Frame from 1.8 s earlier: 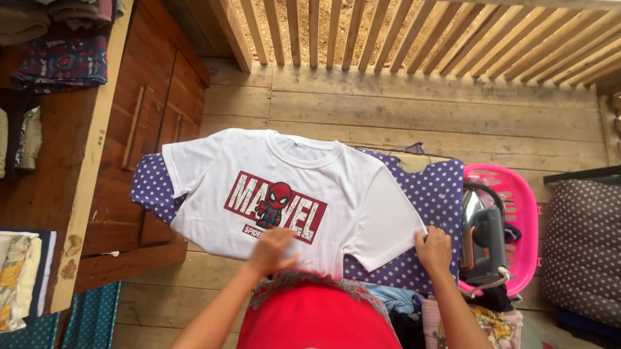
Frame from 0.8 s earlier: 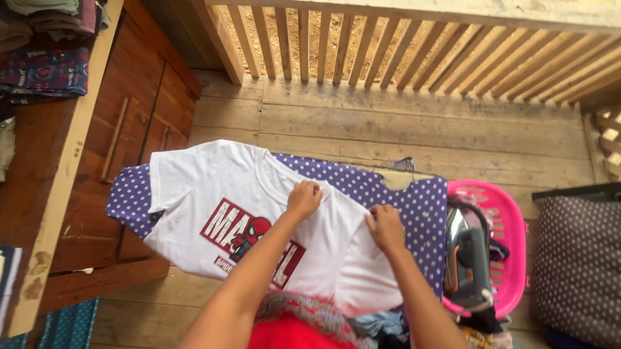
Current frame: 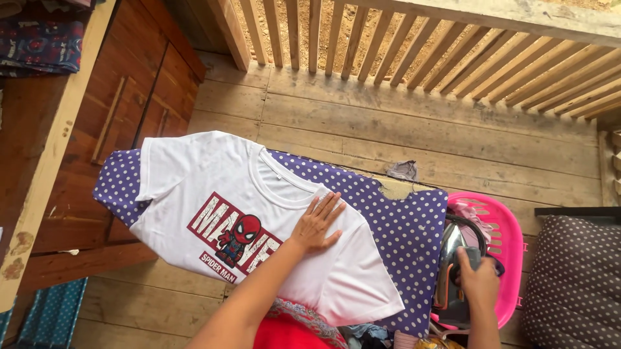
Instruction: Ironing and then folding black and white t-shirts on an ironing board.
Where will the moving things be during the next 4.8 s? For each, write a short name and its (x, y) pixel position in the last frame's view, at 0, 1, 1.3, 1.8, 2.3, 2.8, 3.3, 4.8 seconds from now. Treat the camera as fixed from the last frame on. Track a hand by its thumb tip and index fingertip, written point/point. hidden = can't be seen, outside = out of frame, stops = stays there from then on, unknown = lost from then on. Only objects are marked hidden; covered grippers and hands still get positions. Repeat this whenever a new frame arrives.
white Marvel Spider-Man t-shirt: (264, 225) (253, 217) (252, 221) (251, 215) (244, 211) stops
grey and red clothes iron: (462, 271) (343, 212) (336, 228) (362, 192) (326, 223) (314, 233) (312, 207) (319, 202)
left hand: (341, 232)/(342, 201) (254, 221)/(239, 198) (254, 221)/(239, 197) (253, 219)/(238, 196) (251, 219)/(237, 195) (253, 219)/(238, 193) stops
right hand: (463, 249)/(484, 259) (335, 209)/(351, 204) (333, 245)/(340, 231) (357, 204)/(364, 193) (320, 218)/(338, 215) (336, 212)/(330, 223) (330, 188)/(328, 198) (333, 184)/(343, 194)

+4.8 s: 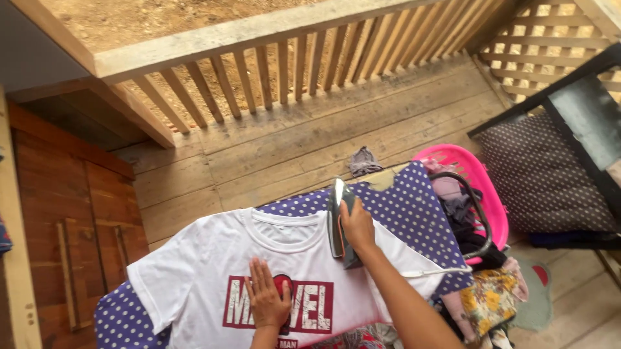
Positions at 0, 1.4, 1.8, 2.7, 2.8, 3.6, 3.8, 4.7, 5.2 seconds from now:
white Marvel Spider-Man t-shirt: (281, 279) (286, 286) (281, 281) (283, 273) (283, 273) (283, 286) (296, 272) (284, 317) (193, 77)
grey and red clothes iron: (343, 225) (322, 260) (261, 254) (451, 204) (482, 216) (484, 225) stops
left hand: (286, 280)/(260, 259) (248, 285)/(229, 267) (220, 282)/(199, 264) (238, 278)/(221, 261) (290, 276)/(281, 258) (274, 340)/(265, 328) (250, 342)/(239, 332) (174, 280)/(169, 270) outside
right hand: (343, 202)/(354, 206) (318, 267)/(317, 249) (256, 256)/(264, 241) (439, 189)/(459, 185) (467, 198)/(488, 194) (364, 244)/(369, 230) (389, 223)/(393, 219) (436, 295)/(421, 268) (374, 33)/(381, 59)

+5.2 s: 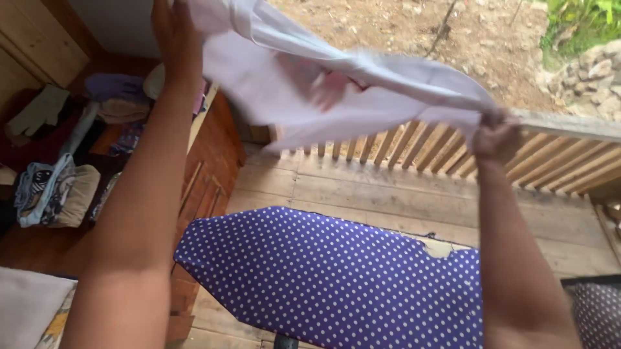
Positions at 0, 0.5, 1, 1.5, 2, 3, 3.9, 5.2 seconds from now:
white Marvel Spider-Man t-shirt: (335, 85) (309, 243) (306, 249) (304, 258) (310, 257) (317, 259) (313, 256) (309, 258)
grey and red clothes iron: (520, 317) (520, 317) (520, 317) (520, 317) (520, 317) (520, 317) (474, 330) (418, 256)
left hand: (179, 9)/outside (212, 269)/(226, 250) (336, 281)/(342, 277) (335, 337)/(331, 329) (389, 290)/(400, 265) (419, 319)/(415, 285) (405, 242)/(405, 235) (368, 249)/(377, 228)
right hand: (484, 107)/(480, 129) (423, 317)/(413, 307) (439, 323)/(434, 319) (428, 307)/(427, 302) (409, 262)/(417, 258) (479, 297)/(493, 301) (465, 323)/(464, 323) (412, 244)/(420, 248)

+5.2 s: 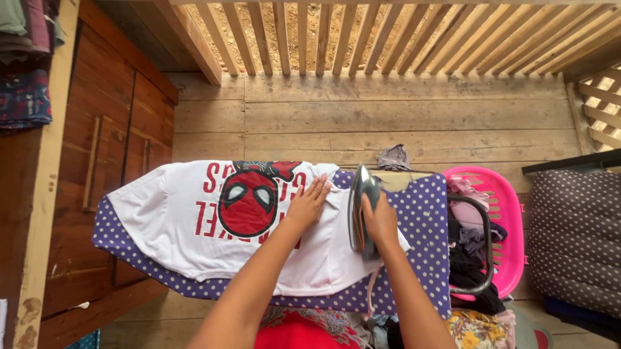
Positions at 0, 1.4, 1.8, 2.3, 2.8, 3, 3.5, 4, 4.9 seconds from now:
white Marvel Spider-Man t-shirt: (257, 225) (253, 224) (253, 224) (250, 226) (252, 225) (251, 224) (249, 224) (244, 223) (249, 224)
grey and red clothes iron: (366, 213) (385, 236) (361, 226) (343, 255) (346, 283) (347, 260) (361, 231) (357, 216) (375, 271)
left hand: (321, 205)/(329, 182) (320, 207)/(326, 181) (321, 207)/(326, 181) (320, 207)/(325, 181) (322, 208)/(328, 181) (322, 207)/(328, 180) (321, 205)/(327, 179) (317, 207)/(325, 181) (275, 242)/(269, 216)
right hand: (363, 197)/(373, 199) (377, 230)/(390, 225) (364, 212)/(364, 219) (345, 243)/(345, 251) (343, 274)/(344, 284) (345, 248)/(346, 257) (359, 214)/(366, 216) (354, 195)/(366, 196) (362, 288)/(380, 272)

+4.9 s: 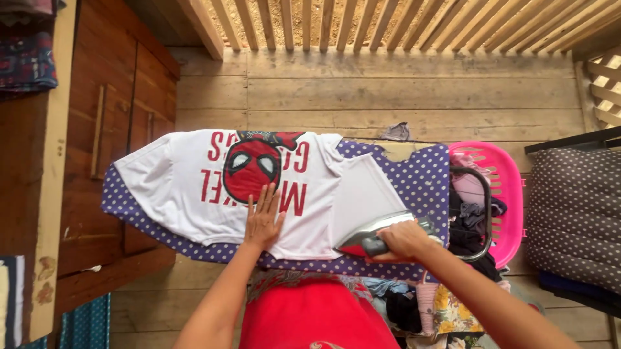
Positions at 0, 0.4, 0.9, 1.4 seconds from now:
grey and red clothes iron: (382, 238) (382, 240) (357, 226) (357, 203)
left hand: (285, 212)/(279, 186) (286, 214)/(281, 189) (296, 218)/(283, 192) (297, 222)/(286, 194)
right hand: (369, 256)/(386, 242) (375, 256)/(385, 243) (357, 207)/(353, 219) (355, 185)/(353, 191)

